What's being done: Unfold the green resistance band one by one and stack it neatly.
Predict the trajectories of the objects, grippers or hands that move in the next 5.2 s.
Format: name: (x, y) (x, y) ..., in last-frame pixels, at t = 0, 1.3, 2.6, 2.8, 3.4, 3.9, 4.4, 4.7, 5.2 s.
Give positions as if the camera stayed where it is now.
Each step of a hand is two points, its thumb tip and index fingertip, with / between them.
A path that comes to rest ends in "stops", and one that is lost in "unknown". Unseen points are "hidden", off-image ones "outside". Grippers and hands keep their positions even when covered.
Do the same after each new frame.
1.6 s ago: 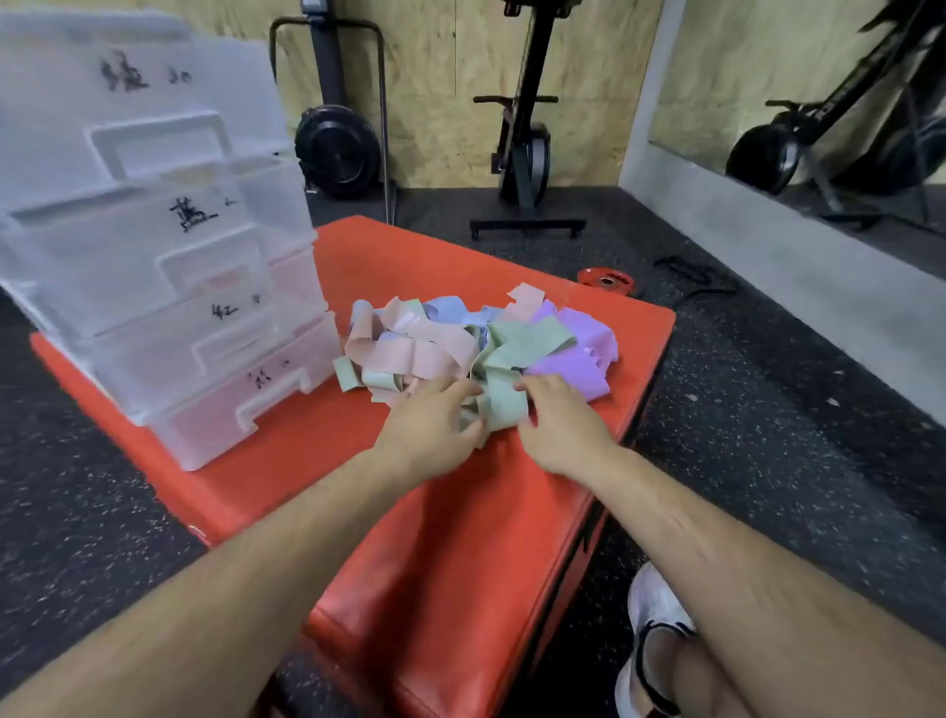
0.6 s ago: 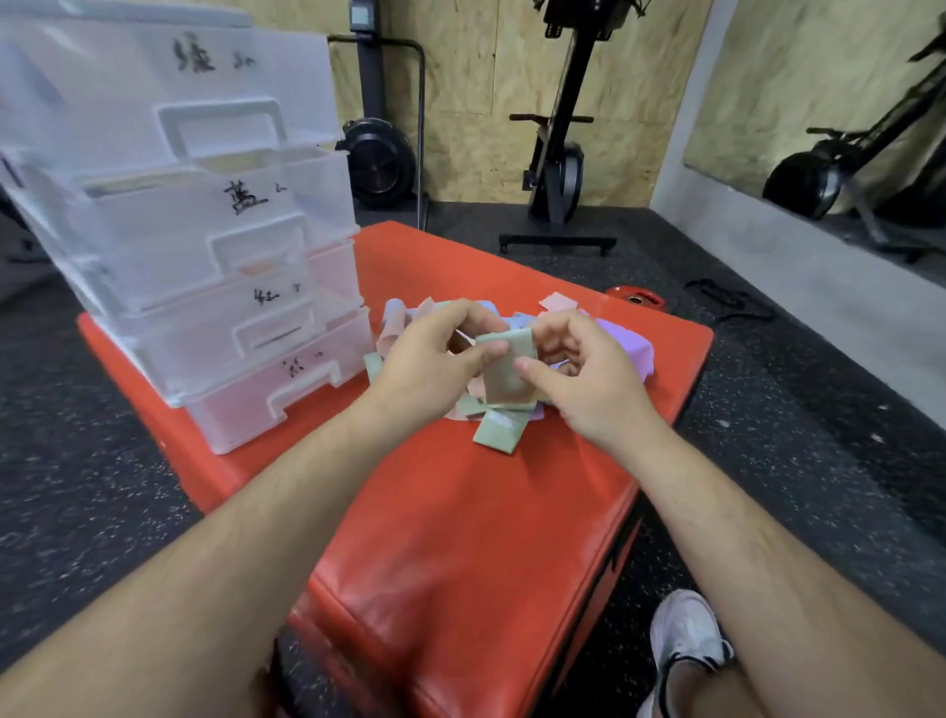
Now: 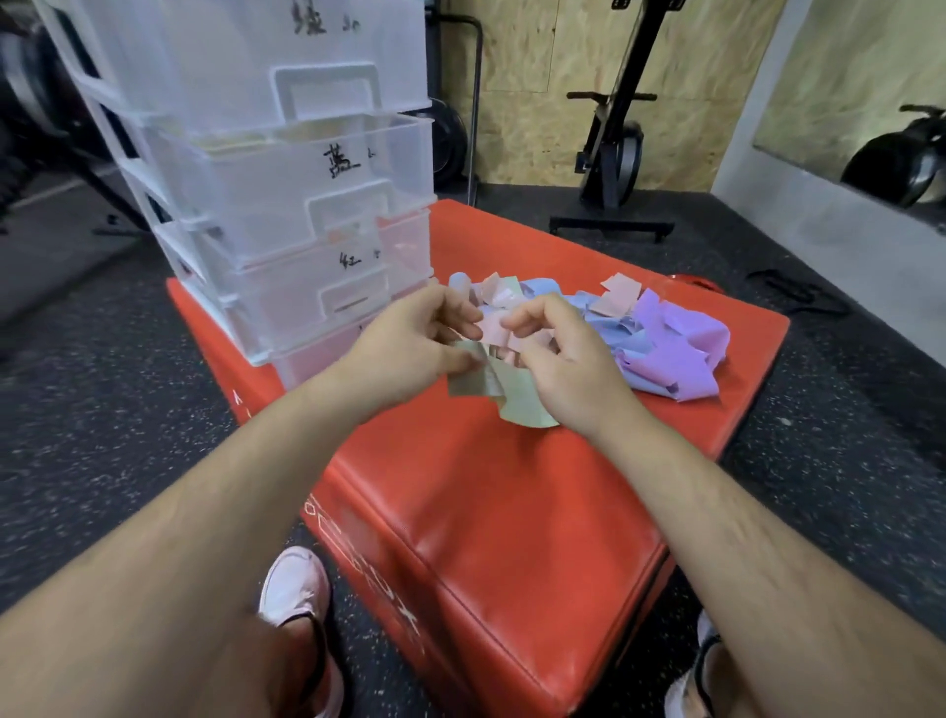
green resistance band: (506, 385) (511, 448) (519, 453) (519, 453) (519, 453) (519, 453) (519, 453) hidden hidden
green resistance band: hidden (570, 400) (539, 372) (545, 353) (482, 377) (494, 347) (528, 425) (524, 453) (541, 456)
left hand: (475, 366)/(475, 326) (405, 424)/(405, 410) (533, 347)/(529, 375) (519, 368)/(525, 374) (440, 355)/(455, 357) (408, 326)/(414, 327) (419, 406)/(414, 397) (420, 430)/(415, 423) (454, 473)/(466, 442)
right hand: (524, 349)/(503, 327) (625, 447)/(626, 452) (561, 381)/(543, 379) (531, 384)/(514, 381) (510, 384)/(520, 375) (568, 345)/(595, 361) (637, 425)/(632, 410) (623, 450)/(620, 438) (622, 479)/(606, 444)

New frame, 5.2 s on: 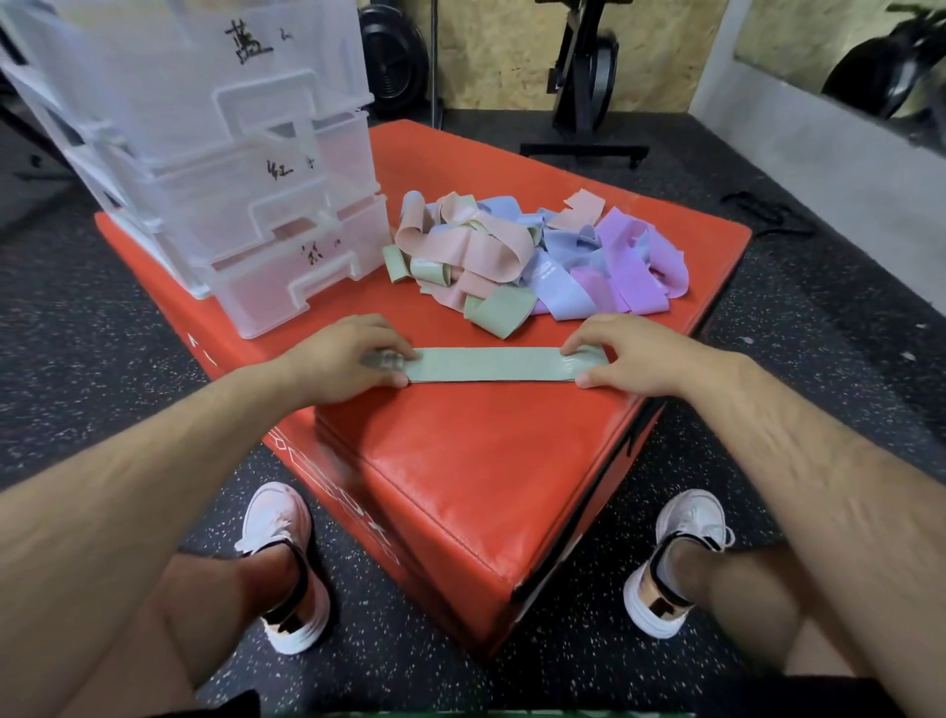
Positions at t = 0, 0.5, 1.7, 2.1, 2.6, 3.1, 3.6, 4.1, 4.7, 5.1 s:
green resistance band: (501, 309) (502, 315) (480, 277) (498, 226) (487, 257) (491, 320) (481, 363) (495, 365) stops
left hand: (409, 390)/(419, 358) (488, 324)/(472, 316) (472, 212)/(468, 214) (456, 134)/(486, 199) (458, 224)/(438, 222) (391, 311)/(354, 303) (377, 361)/(363, 342) (409, 390)/(425, 360) (502, 291)/(503, 272) (510, 289)/(520, 254)
right hand: (576, 387)/(561, 355) (517, 324)/(487, 283) (502, 282)/(483, 225) (510, 222)/(509, 234) (484, 255)/(491, 258) (589, 317)/(587, 303) (574, 353)/(566, 341) (577, 389)/(559, 355) (535, 275)/(537, 246) (526, 270)/(516, 253)

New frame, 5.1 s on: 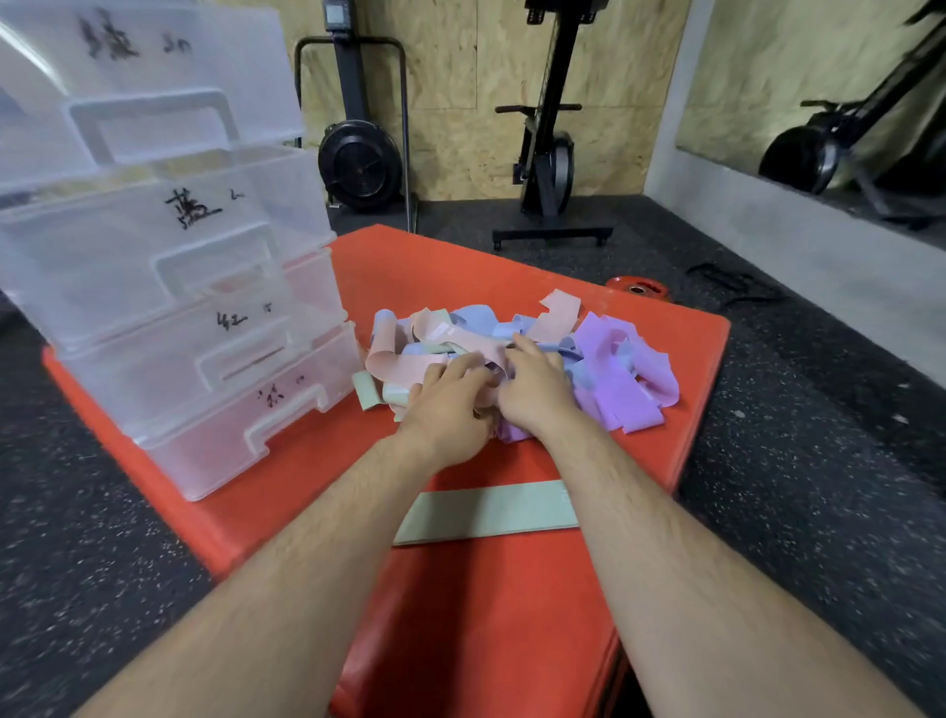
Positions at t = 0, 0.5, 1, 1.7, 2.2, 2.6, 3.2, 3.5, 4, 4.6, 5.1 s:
green resistance band: hidden hidden (489, 293) (533, 242) (560, 377) (528, 422) (461, 435) (475, 512) (462, 534) (465, 537) (468, 544)
left hand: (492, 416)/(500, 375) (490, 418)/(496, 366) (505, 391)/(469, 332) (504, 388)/(473, 340) (523, 328)/(527, 286) (475, 332)/(468, 350) (352, 371)/(359, 379) (364, 449)/(357, 450) (357, 489)/(337, 486) (373, 553)/(388, 497) (391, 544)/(388, 495)
right hand: (508, 389)/(496, 369) (514, 383)/(501, 364) (532, 335)/(516, 277) (570, 274)/(546, 210) (544, 320)/(541, 311) (497, 389)/(503, 358) (564, 400)/(567, 413) (570, 459)/(568, 446) (572, 481)/(576, 468) (576, 532)/(556, 484) (553, 522)/(550, 475)

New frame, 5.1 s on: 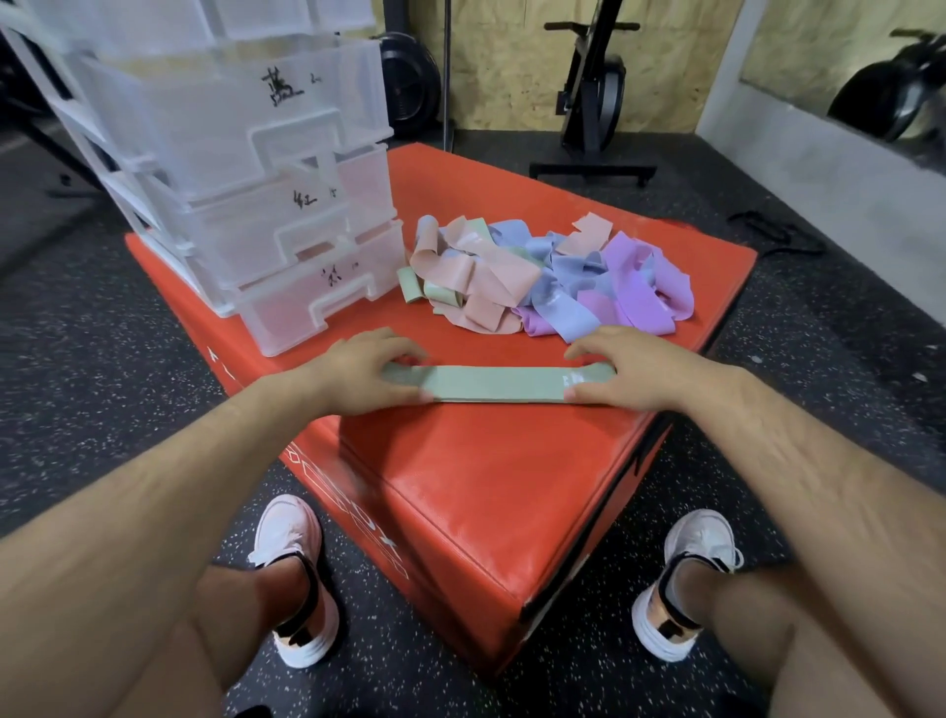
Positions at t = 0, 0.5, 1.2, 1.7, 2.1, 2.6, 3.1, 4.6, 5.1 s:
green resistance band: (497, 383) (465, 370) (465, 370) (465, 370) (465, 370) (465, 370) (465, 370) hidden hidden
green resistance band: (442, 293) (442, 298) (457, 248) (407, 260) (360, 258) (371, 250) (398, 238) (494, 382) (492, 384)
left hand: (431, 393)/(428, 365) (455, 312)/(449, 307) (439, 247)/(446, 229) (394, 262)/(399, 245) (311, 253)/(325, 229) (284, 245)/(286, 221) (317, 245)/(316, 226) (417, 389)/(417, 367) (431, 379)/(429, 356)
right hand: (565, 393)/(566, 360) (462, 316)/(451, 314) (485, 261)/(468, 222) (424, 267)/(401, 232) (419, 278)/(411, 280) (466, 251)/(473, 255) (493, 234)/(500, 242) (575, 392)/(562, 360) (555, 385)/(551, 353)

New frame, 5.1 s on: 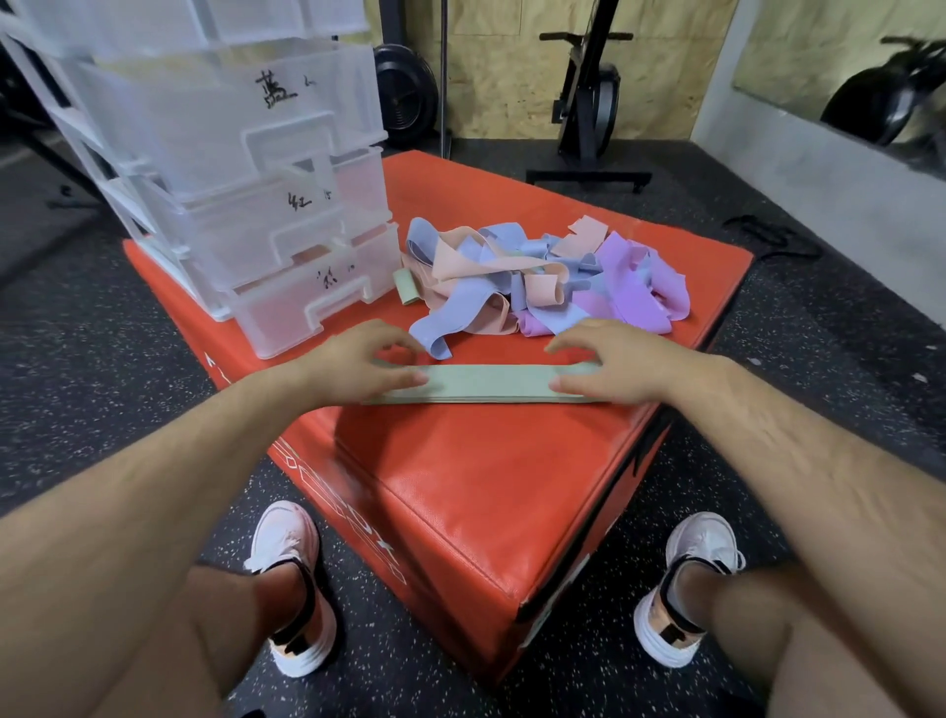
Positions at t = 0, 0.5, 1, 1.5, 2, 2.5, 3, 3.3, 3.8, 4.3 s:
green resistance band: (488, 383) (462, 384) stops
green resistance band: (406, 286) (403, 276) (389, 248) (377, 240) (375, 263) (366, 269) (331, 249) (300, 214) (433, 278) (484, 360)
left hand: (427, 380)/(425, 357) (432, 299)/(434, 297) (372, 255)/(390, 252) (353, 219)/(373, 215) (368, 223)/(355, 226) (351, 228)/(344, 228) (264, 190)/(266, 188) (174, 154)/(171, 153) (309, 249)/(303, 253) (376, 343)/(362, 331)
right hand: (551, 384)/(547, 353) (445, 311)/(434, 300) (444, 308)/(438, 291) (407, 266)/(408, 239) (396, 260)/(364, 223) (368, 246)/(358, 236) (370, 278)/(379, 273) (379, 236)/(382, 221) (540, 299)/(542, 285) (598, 360)/(592, 343)

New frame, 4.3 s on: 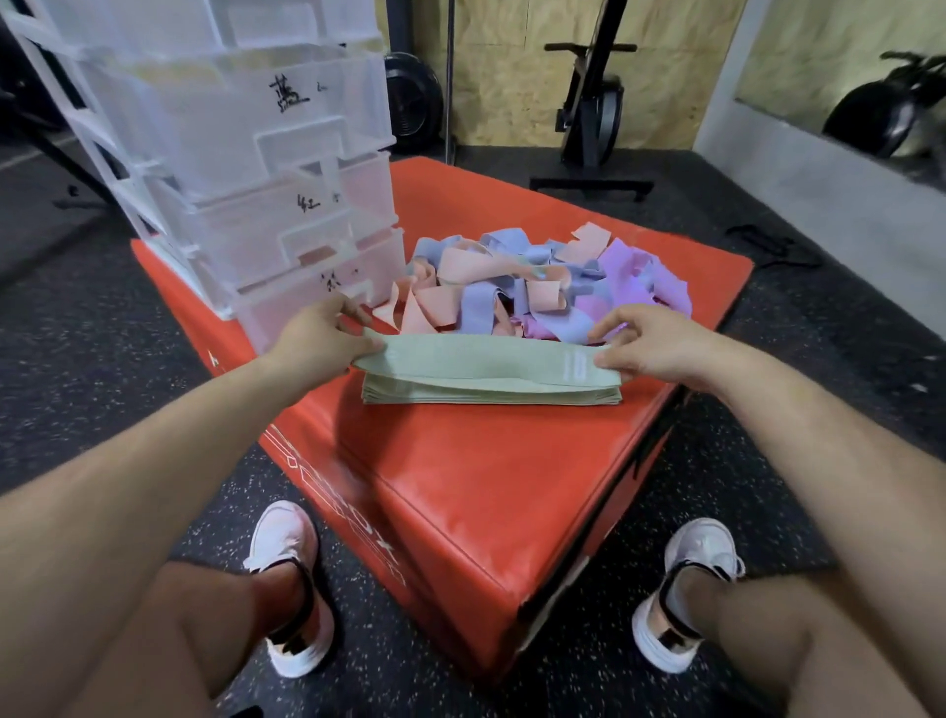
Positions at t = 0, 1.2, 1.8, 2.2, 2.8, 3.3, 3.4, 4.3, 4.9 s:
green resistance band: (488, 363) (497, 385) (497, 377) stops
green resistance band: hidden hidden hidden (518, 263) (511, 264) (520, 180) (515, 148) (541, 242) (510, 295)
left hand: (381, 343)/(367, 331) (424, 408)/(424, 374) (511, 293)/(510, 277) (499, 298)/(499, 295) (482, 314)/(482, 301) (447, 276)/(461, 235) (451, 270)/(459, 232) (516, 213)/(500, 207) (488, 207)/(477, 238)
right hand: (601, 364)/(595, 347) (577, 404)/(571, 373) (549, 261)/(542, 250) (535, 262)/(517, 254) (525, 271)/(516, 264) (540, 161)/(538, 159) (542, 131)/(546, 128) (540, 225)/(557, 228) (509, 264)/(510, 242)

